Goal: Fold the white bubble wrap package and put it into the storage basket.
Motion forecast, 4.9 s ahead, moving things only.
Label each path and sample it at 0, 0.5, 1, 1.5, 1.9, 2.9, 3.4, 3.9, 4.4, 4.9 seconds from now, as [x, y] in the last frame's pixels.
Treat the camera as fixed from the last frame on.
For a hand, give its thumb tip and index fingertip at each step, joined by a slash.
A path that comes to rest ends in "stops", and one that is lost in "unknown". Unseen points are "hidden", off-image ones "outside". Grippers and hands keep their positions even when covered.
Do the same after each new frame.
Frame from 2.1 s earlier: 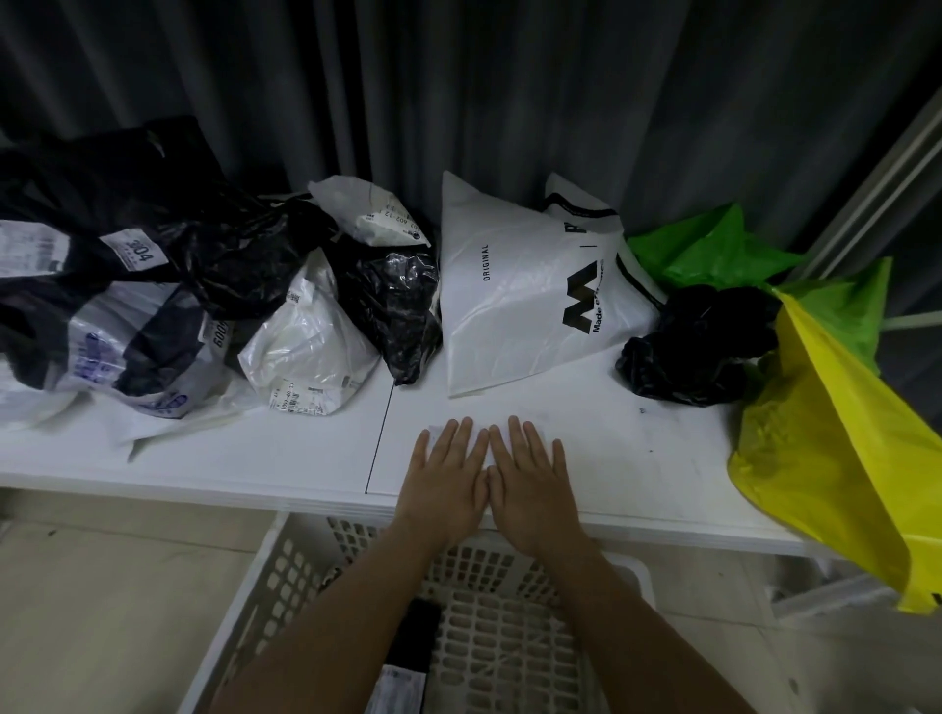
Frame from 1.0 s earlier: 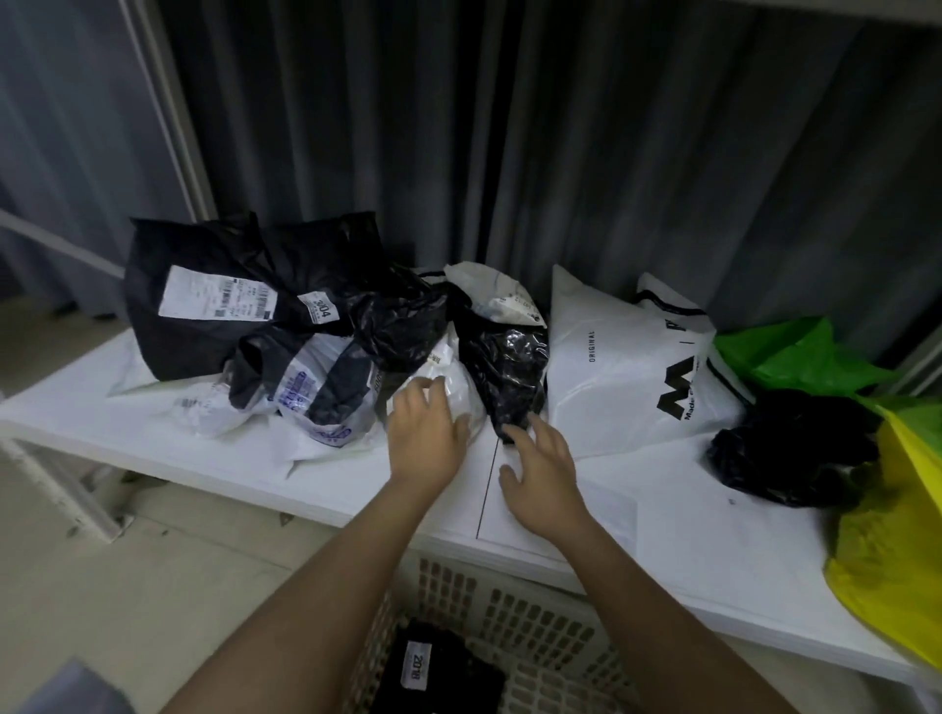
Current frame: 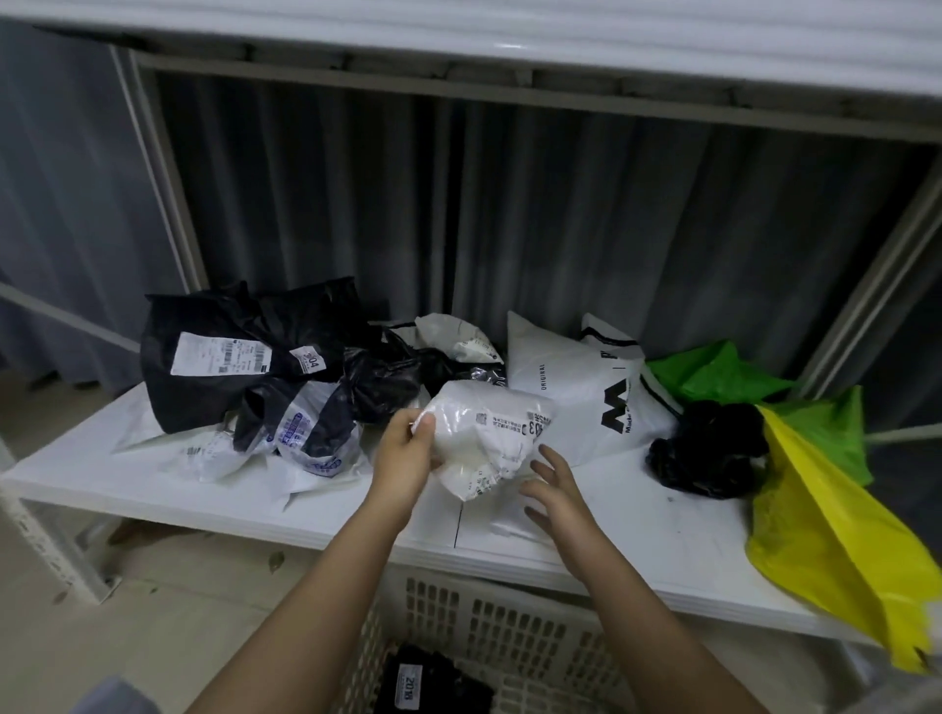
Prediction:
white plastic package with barcode label: [486, 434] [536, 440] [572, 487] [570, 495] [583, 493] [586, 517] [591, 538] [586, 539] [584, 542] [583, 547]
left hand: [426, 415]/[435, 425] [481, 428]/[501, 427] [554, 445]/[544, 442] [570, 497]/[536, 493] [571, 513]/[551, 463] [578, 546]/[547, 488] [566, 527]/[559, 484] [560, 530]/[561, 493] [561, 538]/[559, 492] [557, 554]/[553, 529]
right hand: [519, 487]/[533, 445] [587, 478]/[581, 465] [614, 482]/[601, 483] [592, 480]/[635, 461] [618, 517]/[618, 459] [587, 494]/[594, 454] [582, 511]/[582, 465] [578, 515]/[577, 481] [567, 515]/[571, 495] [567, 522]/[572, 509]

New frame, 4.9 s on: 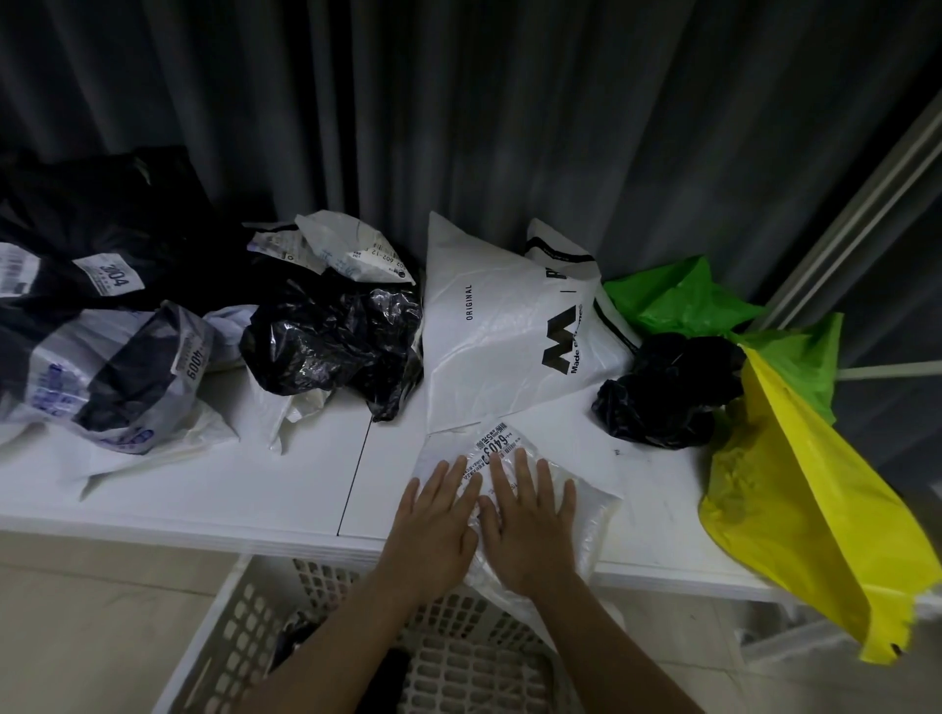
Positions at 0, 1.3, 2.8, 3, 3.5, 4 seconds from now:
white bubble wrap mailer: hidden hidden [463, 489] [463, 489] [433, 460] [528, 425]
white plastic package with barcode label: [508, 518] [515, 526] [528, 515] [527, 516] [496, 508] [508, 532]
left hand: [472, 535]/[472, 498] [471, 535]/[466, 484] [519, 484]/[511, 452] [524, 473]/[503, 428] [419, 462]/[403, 449] [478, 408]/[461, 390]
right hand: [488, 492]/[497, 470] [485, 503]/[497, 461] [538, 488]/[547, 441] [532, 482]/[544, 451] [532, 485]/[544, 500] [590, 452]/[580, 439]

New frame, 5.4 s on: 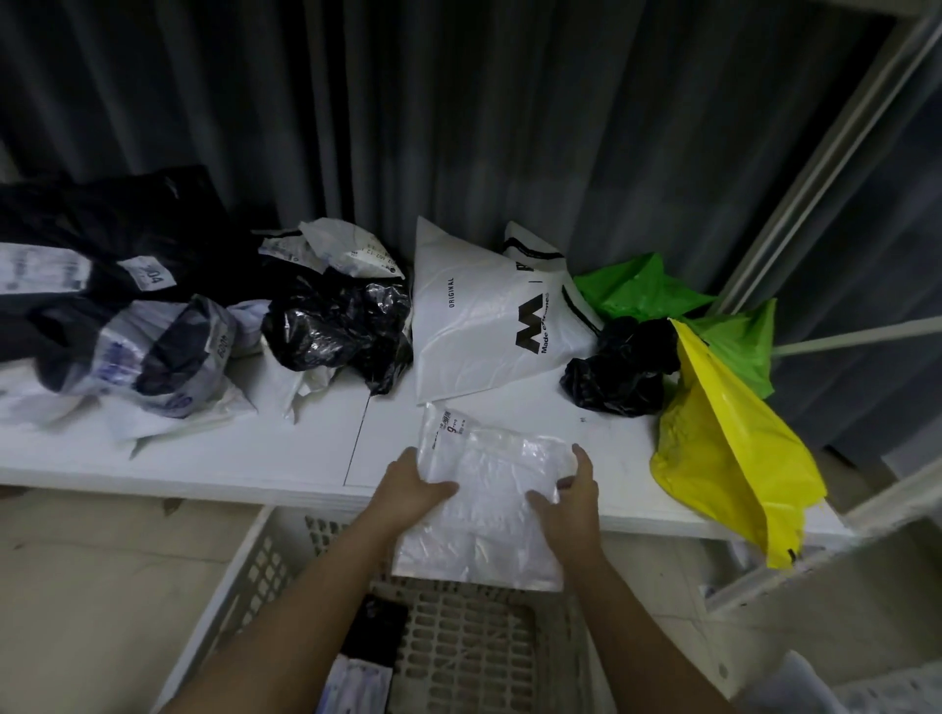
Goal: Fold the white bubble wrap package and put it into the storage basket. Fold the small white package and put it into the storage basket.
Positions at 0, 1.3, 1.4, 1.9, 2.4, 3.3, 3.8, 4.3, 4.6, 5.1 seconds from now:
white bubble wrap mailer: [486, 493] [337, 647] [325, 659] [367, 620] stops
white plastic package with barcode label: [481, 515] [294, 676] [283, 678] outside stops
small glossy white package: [297, 383] [297, 383] [297, 383] [297, 383] [297, 371] [312, 368] [303, 362] [309, 294] [392, 295] [457, 351]
small black package with white label: [315, 328] [315, 328] [315, 328] [315, 328] [315, 328] [330, 319] [340, 314] [317, 372] stops
left hand: [457, 482]/[431, 463] [287, 663]/[268, 621] [269, 670]/[248, 625] [290, 561]/[298, 553] [282, 370]/[246, 342] [305, 367]/[255, 328] [237, 341]/[232, 304] [214, 289]/[208, 247] [326, 293]/[308, 251] [405, 369]/[405, 320]
right hand: [530, 494]/[573, 447] [345, 681]/[408, 630] [339, 697]/[393, 635] [348, 595]/[349, 582] [317, 407]/[315, 401] [347, 364]/[325, 310] [363, 330]/[379, 279] [320, 276]/[317, 278] [408, 289]/[400, 295] [453, 388]/[494, 321]

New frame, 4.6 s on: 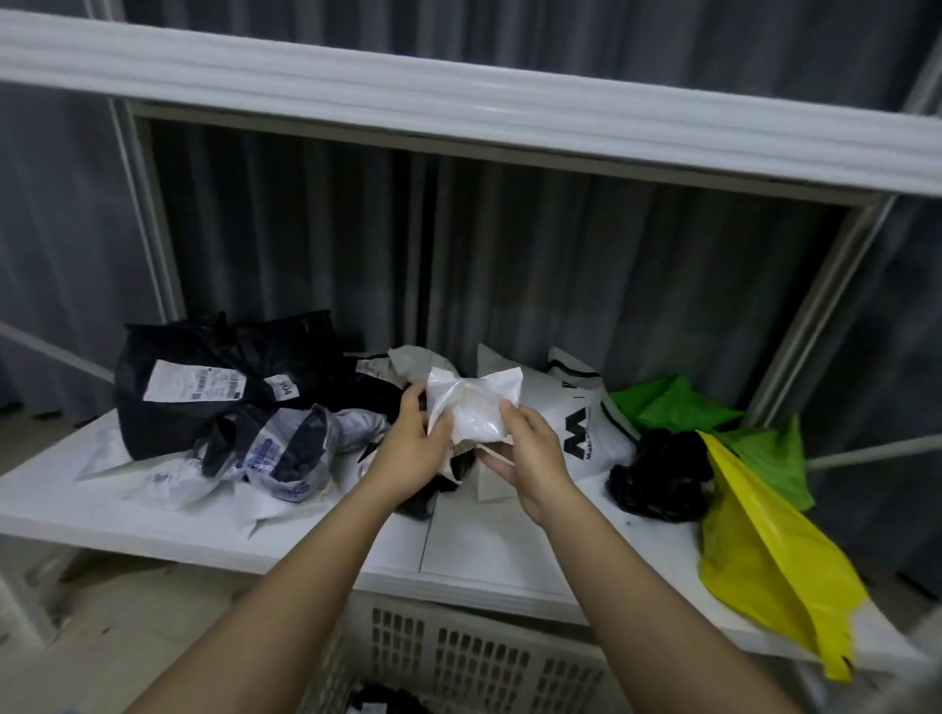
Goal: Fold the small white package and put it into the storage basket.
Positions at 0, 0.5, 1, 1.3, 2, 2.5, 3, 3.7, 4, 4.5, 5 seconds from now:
small glossy white package: [474, 408] [522, 454] [515, 519] [504, 525] [512, 536] [504, 542] stops
left hand: [448, 408]/[433, 378] [491, 465]/[490, 428] [512, 474]/[506, 492] [481, 493]/[477, 493] [504, 520]/[495, 493] [510, 527]/[503, 500] [506, 538]/[497, 529] [508, 539]/[502, 505] [508, 540]/[502, 506] [510, 539]/[503, 509] [473, 517]/[485, 500]
right hand: [502, 405]/[492, 409] [528, 482]/[557, 430] [536, 540]/[553, 486] [528, 553]/[546, 501] [526, 522]/[530, 507] [510, 530]/[510, 507] [509, 540]/[510, 510] [510, 539]/[509, 508] [510, 537]/[509, 509] [511, 538]/[510, 509] [506, 491]/[502, 481]

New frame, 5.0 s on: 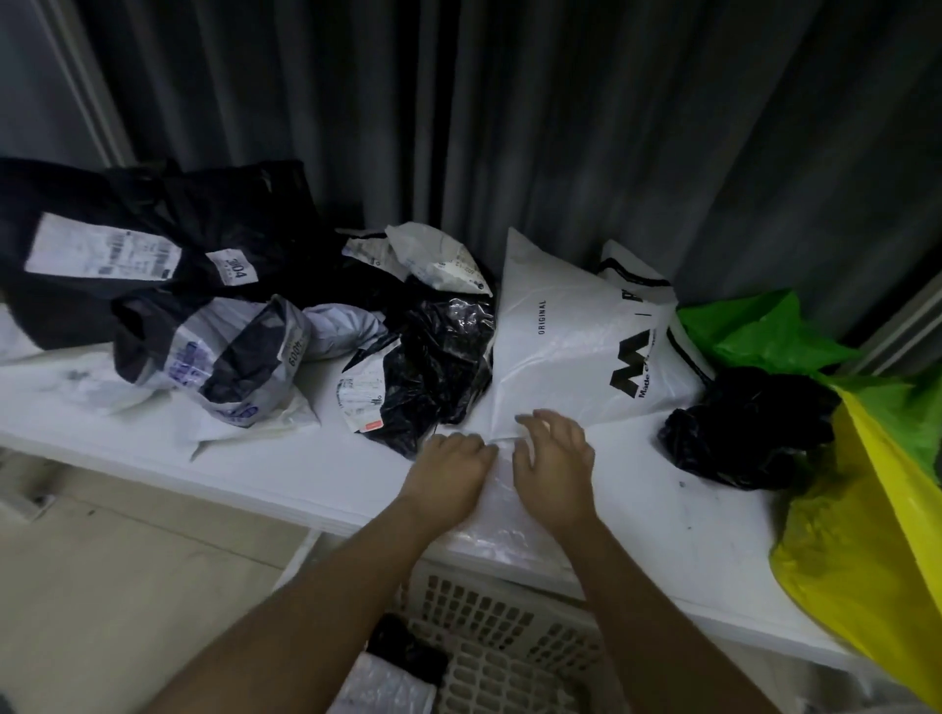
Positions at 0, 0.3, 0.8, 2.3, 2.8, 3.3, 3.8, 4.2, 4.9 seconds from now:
small white package with printed labels: [439, 259] [439, 259] [421, 248] [530, 522] [541, 520] [555, 512] [541, 518] stops
left hand: [474, 465]/[493, 442] [413, 369]/[417, 362] [371, 301]/[381, 285] [441, 502]/[472, 462] [457, 499]/[479, 448] [462, 526]/[499, 462] [526, 507]/[512, 477] [537, 508]/[529, 458] [535, 510]/[526, 467]
right hand: [522, 439]/[519, 420] [437, 321]/[445, 286] [442, 276]/[440, 255] [598, 568]/[589, 543] [603, 552]/[607, 537] [639, 553]/[630, 542] [557, 496]/[563, 468] [554, 509]/[561, 475] [549, 509]/[561, 489]

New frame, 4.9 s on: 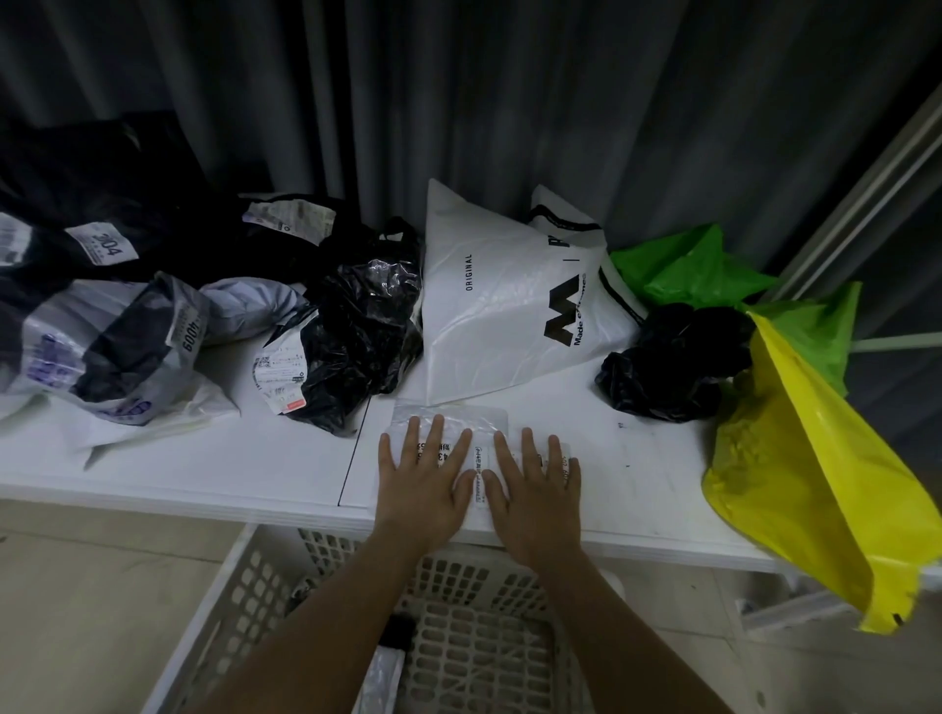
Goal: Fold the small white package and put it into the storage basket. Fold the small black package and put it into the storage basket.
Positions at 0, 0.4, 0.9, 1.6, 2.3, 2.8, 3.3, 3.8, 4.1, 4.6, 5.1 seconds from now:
small glossy white package: [453, 427] [453, 427] [457, 490] [255, 646] outside [275, 709] outside outside outside outside hidden
small white package with printed labels: [478, 477] [480, 482] [482, 539] [417, 652] [299, 674] outside [286, 669] stops
small black package with white label: [308, 371] [308, 371] [308, 371] [308, 371] [308, 371] [308, 371] [308, 371] [313, 366] [318, 364] [351, 406] [464, 386]
left hand: [473, 469]/[466, 427] [451, 465]/[422, 423] [432, 519]/[366, 456] [297, 474]/[320, 479] [294, 600]/[297, 571] [260, 657]/[250, 621] [274, 581]/[283, 591] [278, 384]/[269, 353] [289, 409]/[260, 353] [305, 420]/[323, 333] [366, 440]/[381, 411]
right hand: [490, 465]/[504, 444] [493, 477]/[528, 451] [529, 540]/[580, 548] [469, 514]/[477, 474] [343, 632]/[373, 570] [328, 694]/[369, 639] [344, 588]/[332, 586] [326, 395]/[344, 360] [325, 408]/[350, 363] [394, 402]/[378, 372] [549, 439]/[539, 420]

